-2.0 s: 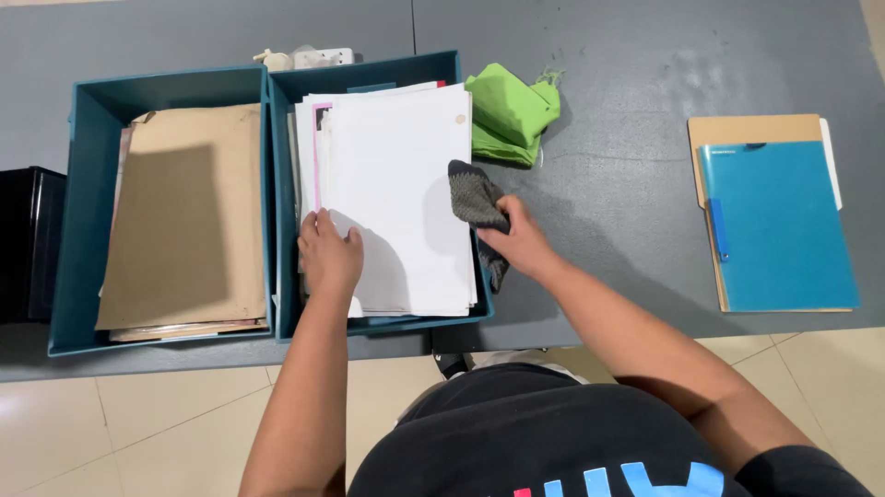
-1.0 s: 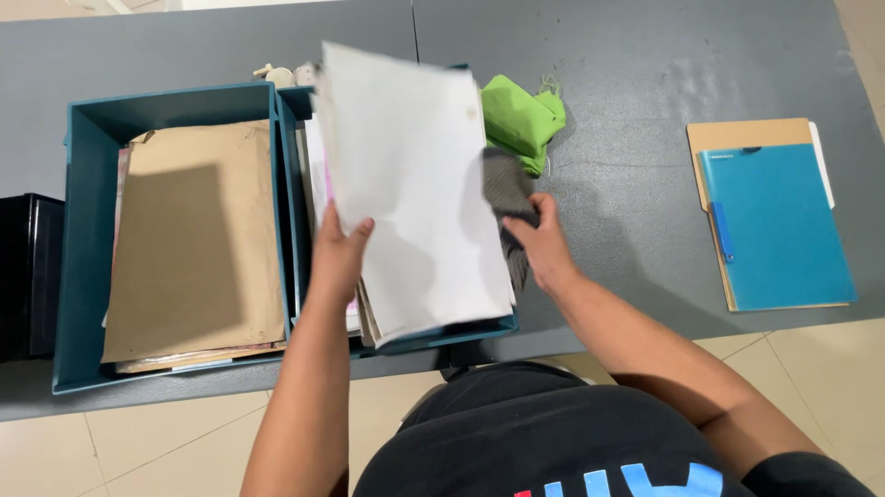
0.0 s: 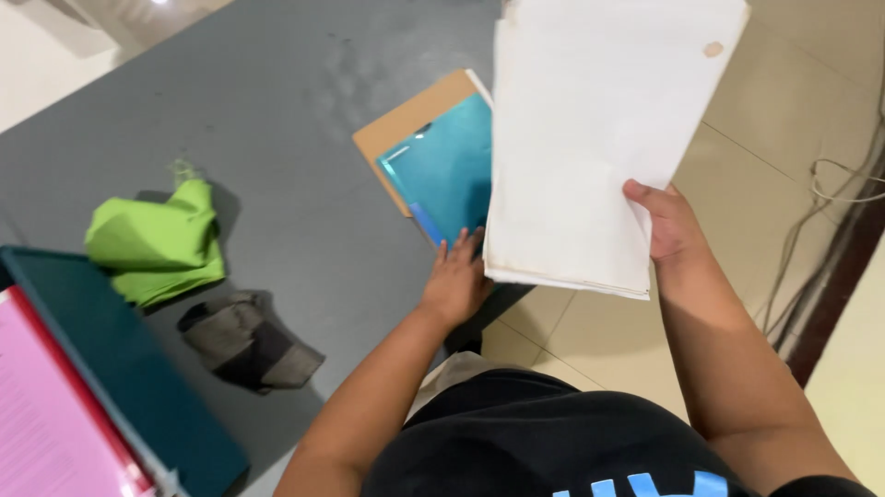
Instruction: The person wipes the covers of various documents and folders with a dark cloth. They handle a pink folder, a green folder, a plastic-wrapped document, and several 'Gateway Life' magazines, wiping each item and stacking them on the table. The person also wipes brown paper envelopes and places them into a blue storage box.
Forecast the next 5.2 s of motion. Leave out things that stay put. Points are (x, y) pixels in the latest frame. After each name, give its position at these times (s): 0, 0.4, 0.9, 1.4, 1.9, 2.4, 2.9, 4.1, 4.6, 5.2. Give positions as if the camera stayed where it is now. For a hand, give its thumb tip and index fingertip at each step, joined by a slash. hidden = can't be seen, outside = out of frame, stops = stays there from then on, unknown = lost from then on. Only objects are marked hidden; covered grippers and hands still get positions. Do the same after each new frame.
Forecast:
dark grey knitted cloth: (249, 345) (249, 345) (249, 345) (249, 345) (249, 345) (249, 345) (249, 345) hidden (396, 327) (459, 230)
stack of white papers: (597, 141) (592, 174) (542, 165) (436, 219) (439, 194) stops
translucent blue folder: (445, 168) (426, 196) (375, 183) (391, 205) (430, 198) stops
pink folder with red spine: (42, 421) (42, 421) (42, 421) (42, 421) (42, 421) (42, 421) (79, 420) (233, 307) (270, 262) (339, 279)
left hand: (484, 272)/(492, 241) (445, 291)/(423, 244) (352, 279)/(363, 289) (389, 310)/(401, 321) (413, 315)/(418, 295) (74, 433)/(29, 427) (99, 460)/(66, 453) (241, 311)/(237, 284) (273, 263)/(272, 244) (331, 343)/(331, 342)
right hand: (629, 190)/(609, 163) (626, 208)/(614, 190) (581, 196)/(563, 180) (451, 215)/(453, 198) (482, 197)/(477, 185) (196, 404)/(189, 364) (151, 441)/(148, 364) (365, 321)/(343, 299) (405, 327)/(385, 311) (472, 256)/(451, 235)

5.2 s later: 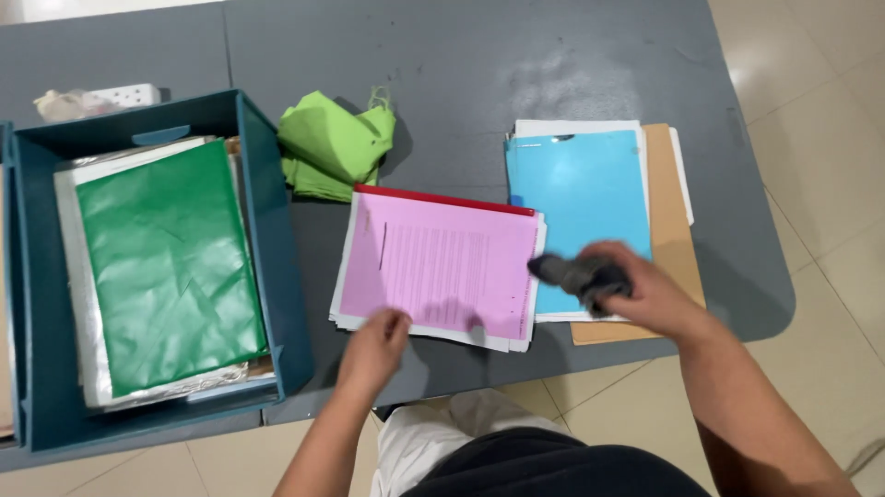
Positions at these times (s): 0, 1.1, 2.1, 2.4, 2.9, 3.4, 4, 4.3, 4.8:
dark grey knitted cloth: (584, 277) (479, 274) (487, 324) (508, 319) (582, 284) (438, 331) (505, 313) (515, 295) (509, 289)
pink folder with red spine: (440, 268) (474, 251) (470, 275) (463, 238) (437, 255) (433, 258) (418, 272) (425, 273) (392, 268)
left hand: (408, 323)/(403, 320) (401, 275)/(399, 260) (407, 275)/(406, 267) (403, 244)/(404, 234) (408, 350)/(417, 330) (417, 326)/(425, 293) (386, 302)/(349, 276) (394, 291)/(376, 285) (379, 291)/(343, 254)
right hand: (594, 308)/(581, 280) (478, 286)/(484, 250) (483, 326)/(484, 292) (504, 313)/(501, 287) (599, 275)/(590, 252) (449, 378)/(419, 352) (472, 351)/(479, 317) (485, 333)/(502, 291) (497, 311)/(501, 283)

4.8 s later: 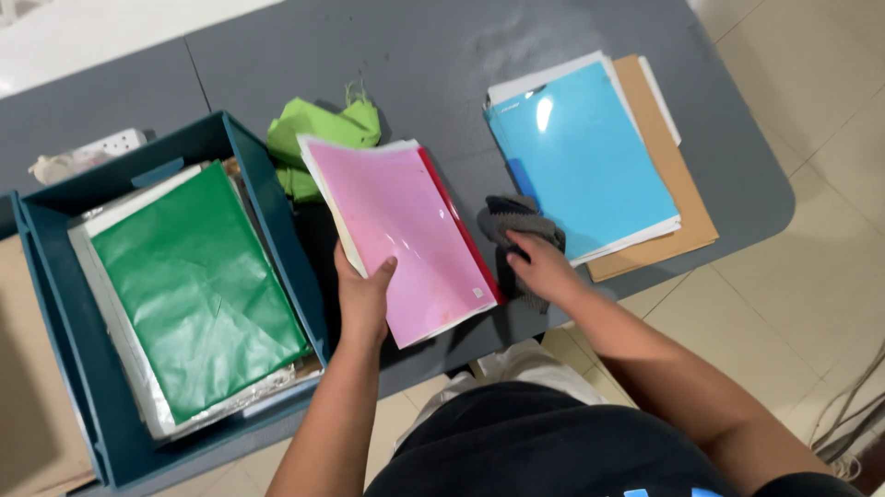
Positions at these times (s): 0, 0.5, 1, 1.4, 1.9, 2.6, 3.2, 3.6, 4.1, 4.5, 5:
dark grey knitted cloth: (520, 231) (563, 228) (492, 214) (492, 214) (492, 214) (456, 232) (316, 264) (346, 231) (489, 246) (434, 303) (428, 261)
stack of white papers: (585, 159) (585, 159) (585, 159) (564, 49) (570, 48) (560, 55) stops
translucent blue folder: (581, 162) (581, 162) (581, 162) (555, 67) (547, 71) (570, 63) stops
tan manila folder: (673, 168) (673, 168) (673, 168) (634, 247) (514, 114) (509, 131) stops
pink folder with red spine: (401, 237) (461, 183) (565, 179) (569, 167) (579, 167) (624, 148) stops
glossy green envelope folder: (201, 291) (201, 291) (201, 291) (201, 291) (201, 291) (201, 291) (212, 280) (200, 236) (433, 245) (445, 244) (441, 240)
left hand: (394, 263)/(350, 236) (468, 214)/(421, 173) (517, 218)/(495, 197) (515, 209)/(491, 194) (531, 206)/(497, 186) (416, 268)/(379, 225) (189, 326)/(174, 317) (171, 314)/(153, 276) (402, 281)/(366, 241) (426, 292)/(406, 258) (420, 293)/(388, 265)
right hand: (512, 261)/(509, 234) (544, 208)/(517, 207) (631, 187)/(643, 160) (632, 185)/(648, 158) (631, 196)/(658, 160) (485, 253)/(465, 212) (345, 265)/(356, 219) (390, 223)/(391, 189) (510, 254)/(530, 217) (487, 324)/(446, 306) (465, 291)/(439, 264)

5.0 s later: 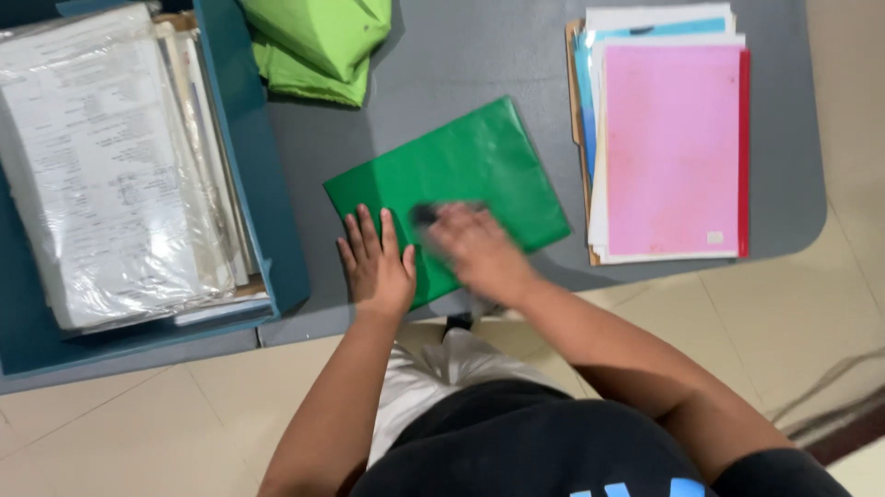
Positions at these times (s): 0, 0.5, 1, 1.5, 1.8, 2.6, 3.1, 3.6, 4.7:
dark grey knitted cloth: (434, 224) (433, 160) (486, 170) (552, 183) (586, 156) (543, 163) (512, 176) (511, 132) (516, 117)
glossy green envelope folder: (448, 200) (449, 204) (449, 204) (441, 172) (470, 228) (460, 240) (460, 240) (460, 240) (455, 223)
left hand: (410, 250)/(383, 211) (414, 249)/(379, 214) (412, 250)/(377, 214) (354, 219)/(345, 205) (323, 244)/(344, 249) (409, 268)/(388, 230) (406, 268)/(386, 229) (403, 265)/(385, 226) (348, 207)/(353, 178)
right hand: (460, 261)/(440, 225) (441, 195)/(420, 165) (485, 208)/(478, 175) (552, 164)/(580, 129) (604, 168)/(598, 133) (511, 208)/(512, 170) (488, 224)/(482, 185) (504, 167)/(495, 130) (525, 199)/(523, 179)

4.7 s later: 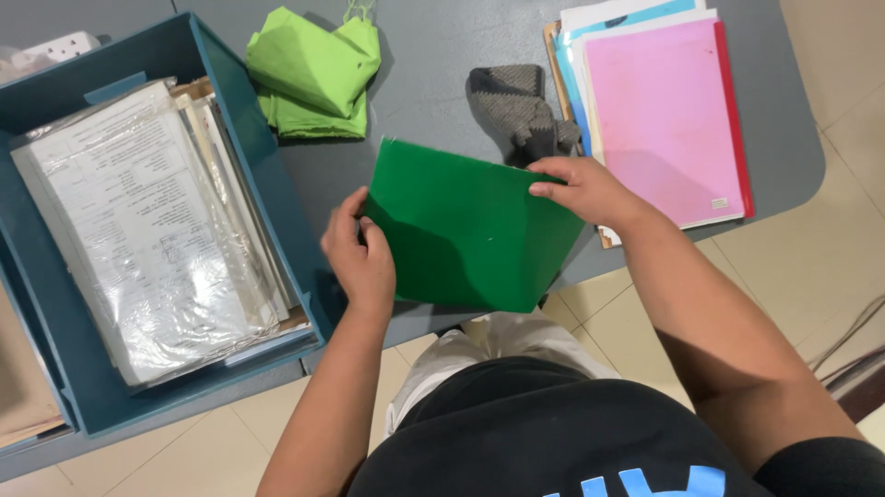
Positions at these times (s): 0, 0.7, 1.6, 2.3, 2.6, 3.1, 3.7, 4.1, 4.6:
dark grey knitted cloth: (517, 110) (517, 110) (517, 110) (469, 176) (284, 239) (217, 244) (436, 193) (539, 237) (495, 217)
glossy green envelope folder: (470, 225) (612, 154) (637, 149) stops
plastic-wrapped document: (149, 232) (149, 232) (149, 232) (149, 232) (149, 232) (167, 223) (343, 177) (472, 204) (441, 186)
left hand: (365, 225)/(366, 195) (551, 209)/(542, 182) (559, 195)/(533, 151) (328, 236)/(305, 201) (155, 285)/(82, 276) (106, 275)/(104, 264) (241, 197)/(247, 166) (440, 245)/(406, 211) (438, 271)/(411, 241)
right hand: (534, 192)/(529, 173) (669, 184)/(689, 154) (591, 192)/(607, 134) (469, 193)/(477, 167) (310, 245)/(304, 192) (244, 271)/(251, 221) (458, 219)/(468, 171) (541, 262)/(546, 228) (510, 237)/(490, 201)

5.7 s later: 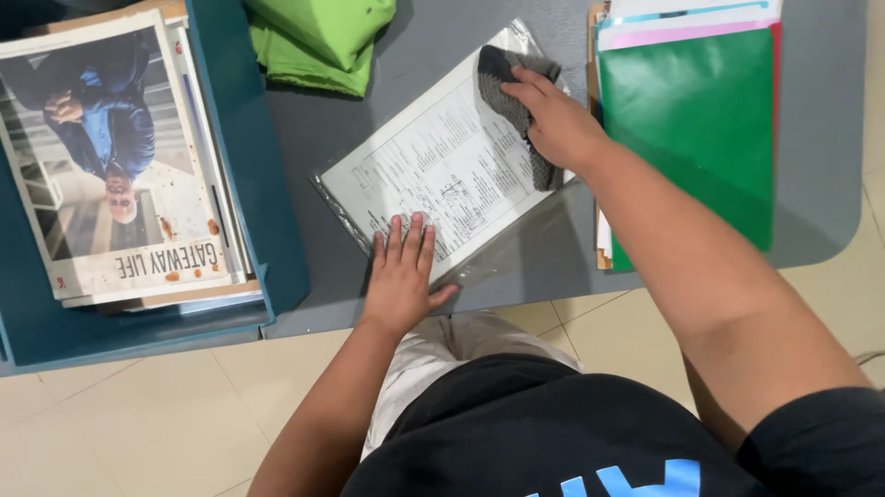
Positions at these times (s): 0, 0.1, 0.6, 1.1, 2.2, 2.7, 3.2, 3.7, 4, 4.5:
dark grey knitted cloth: (514, 102) (532, 111) (599, 270) (539, 277) (578, 236) stops
plastic-wrapped document: (442, 159) (442, 159) (466, 145) (486, 122) (422, 162) (426, 166) (425, 167) (430, 156) (431, 153) (430, 168)
left hand: (450, 287)/(429, 226) (431, 272)/(427, 230) (422, 221)/(418, 212) (479, 253)/(475, 216) (447, 273)/(443, 242) (448, 289)/(449, 256) (450, 282)/(450, 253) (459, 290)/(453, 252) (465, 294)/(461, 274) (473, 286)/(468, 233)
right hand: (541, 126)/(506, 89) (555, 131)/(536, 95) (603, 237)/(575, 234) (513, 220)/(508, 195) (525, 257)/(519, 217) (529, 257)/(519, 230) (533, 265)/(517, 237) (533, 274)/(511, 234) (537, 268)/(513, 227) (526, 267)/(509, 230)

